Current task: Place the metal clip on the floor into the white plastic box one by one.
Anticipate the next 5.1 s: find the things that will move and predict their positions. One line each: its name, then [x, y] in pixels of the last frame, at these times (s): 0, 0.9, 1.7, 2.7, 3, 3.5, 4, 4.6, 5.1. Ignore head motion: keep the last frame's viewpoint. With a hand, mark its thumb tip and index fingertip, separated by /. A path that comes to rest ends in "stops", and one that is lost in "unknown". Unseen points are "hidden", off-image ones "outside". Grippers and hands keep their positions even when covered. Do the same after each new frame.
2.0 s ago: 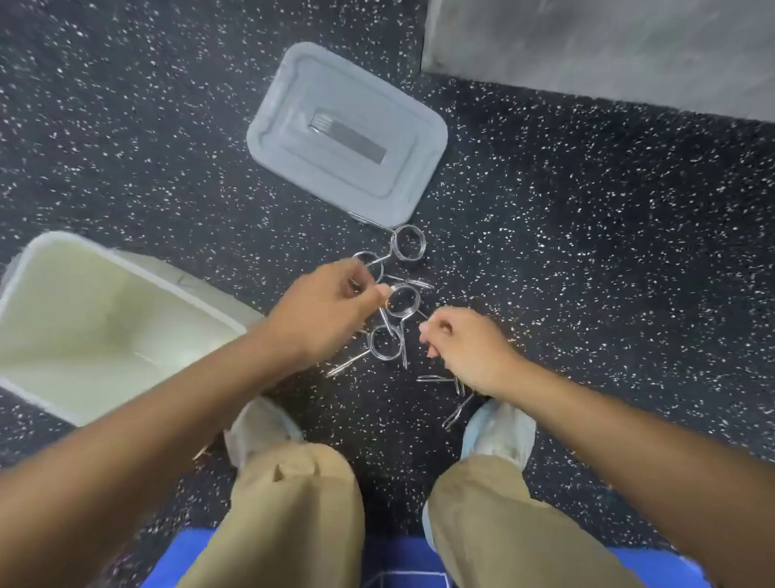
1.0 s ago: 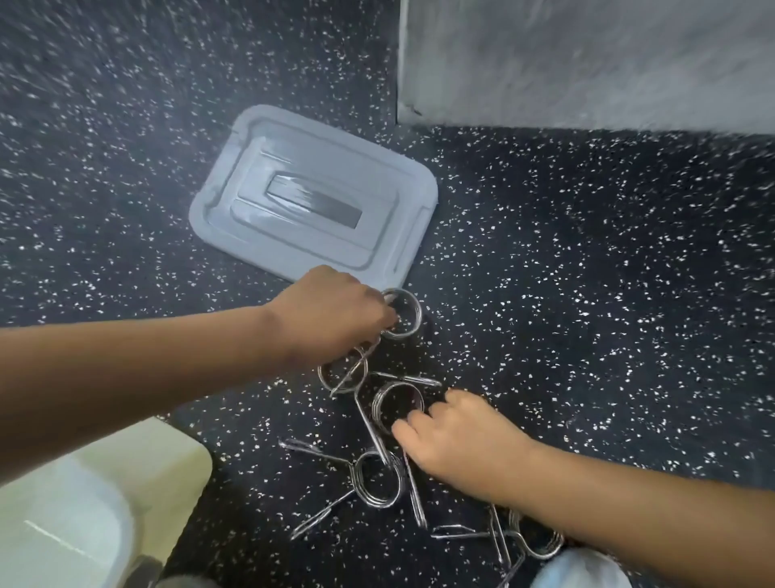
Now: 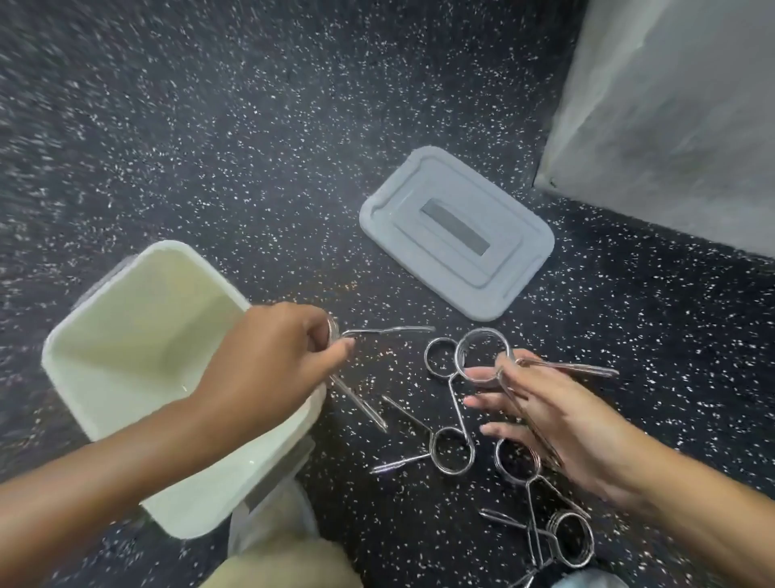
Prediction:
metal spring clip: [338, 341] [238, 395] [251, 398] [259, 408] stops
metal spring clip: [498, 363] [354, 323] [150, 323] [196, 358] [203, 355] stops
metal spring clip: [523, 469] [523, 469] [523, 469] [523, 469] [523, 469] [523, 469] [523, 469] [523, 470] [544, 453]
left hand: [358, 339]/[308, 365] [223, 396]/[228, 420] [252, 398]/[239, 438] [160, 367]/[162, 430] [154, 350]/[155, 417] [324, 346]/[280, 411] [444, 360]/[433, 358] [430, 375]/[447, 364] [452, 366]/[449, 354]
right hand: [500, 365]/[472, 374] [362, 323]/[381, 364] [137, 320]/[170, 345] [181, 325]/[191, 330] [212, 289]/[250, 317] [499, 358]/[544, 406] [572, 464]/[575, 482] [526, 463]/[525, 489] [553, 458]/[546, 478]

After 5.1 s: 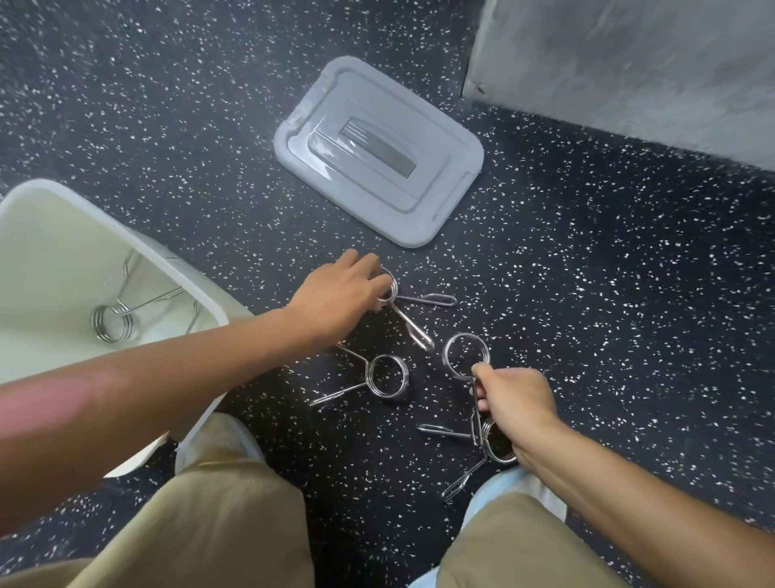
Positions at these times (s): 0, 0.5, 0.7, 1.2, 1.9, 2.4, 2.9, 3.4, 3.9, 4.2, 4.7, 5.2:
metal spring clip: [390, 295] [348, 269] [306, 254] [119, 301] [141, 368] [186, 360] [176, 357] stops
metal spring clip: [470, 366] [468, 332] [449, 324] [384, 297] [350, 293] [324, 290] [192, 237] outside [112, 319] [100, 315] [108, 311] [108, 311]
left hand: [379, 294]/[376, 283] [343, 252]/[334, 262] [290, 237]/[289, 252] [61, 284]/[94, 292] [103, 361]/[123, 367] [134, 369]/[153, 355] [136, 370]/[133, 365] [60, 377]/[87, 390] [108, 373]/[117, 385] [118, 375]/[133, 386] [158, 349]/[163, 360] [311, 375]/[296, 377]
right hand: [479, 370]/[472, 388] [472, 331]/[469, 350] [452, 322]/[450, 343] [379, 293]/[385, 328] [340, 285]/[356, 318] [310, 281]/[329, 320] [160, 220]/[209, 262] outside/[12, 303] [91, 301]/[120, 296] [70, 295]/[102, 288] [125, 252]/[157, 275] [429, 369]/[446, 390]

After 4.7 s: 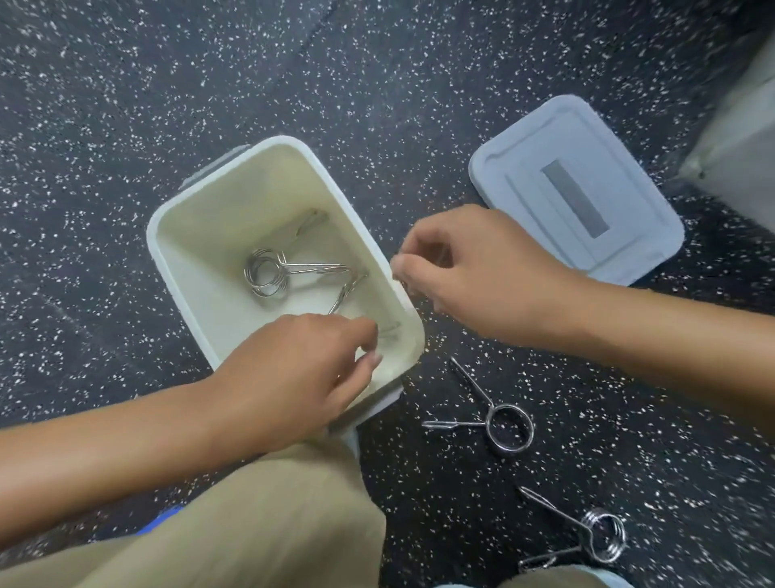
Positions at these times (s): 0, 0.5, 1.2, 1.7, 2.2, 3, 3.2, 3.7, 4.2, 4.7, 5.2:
metal spring clip: [499, 424] [499, 424] [503, 421] [512, 420] [563, 389] [427, 270] [340, 253] [291, 334] [324, 335] stops
metal spring clip: [593, 536] [593, 536] [587, 527] [590, 526] [604, 486] [559, 380] [554, 373] [542, 337] [526, 345] [503, 287] [274, 194]
left hand: [384, 354]/[369, 358] [501, 426]/[472, 416] [501, 448]/[495, 422] [531, 445]/[501, 453] [571, 398]/[569, 433] [405, 253]/[402, 288] [307, 268]/[318, 288] [268, 350]/[283, 355] [309, 343]/[290, 304] [310, 314]/[301, 264] [253, 273]/[246, 309]
right hand: [397, 254]/[410, 283] [595, 456]/[610, 485] [580, 529]/[596, 536] [590, 531]/[604, 549] [597, 501]/[615, 515] [551, 408]/[570, 410] [546, 402]/[563, 401] [532, 362]/[546, 361] [517, 368]/[532, 368] [493, 308]/[507, 310] [328, 201]/[311, 194]

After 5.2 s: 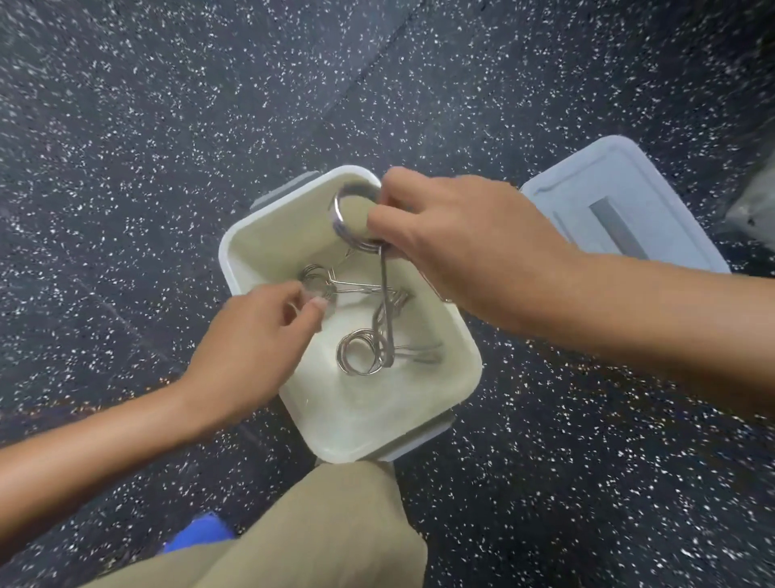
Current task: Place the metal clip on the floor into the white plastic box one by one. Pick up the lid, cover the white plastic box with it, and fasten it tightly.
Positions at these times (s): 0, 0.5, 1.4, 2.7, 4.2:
metal spring clip: [368, 230] [291, 278] [320, 277] [320, 277] hidden
gray plastic lid: [620, 222] [620, 222] [620, 222] [708, 320] [436, 304]
white plastic box: [351, 315] [351, 315] [351, 315] [430, 308] [444, 322]
left hand: [323, 296]/[313, 330] [300, 306]/[270, 348] [399, 286]/[378, 330] [554, 321]/[503, 350] [407, 183]/[406, 159]
right hand: [409, 236]/[394, 229] [301, 264]/[295, 254] [520, 183]/[502, 175] [717, 311]/[740, 346] [523, 413]/[461, 374]

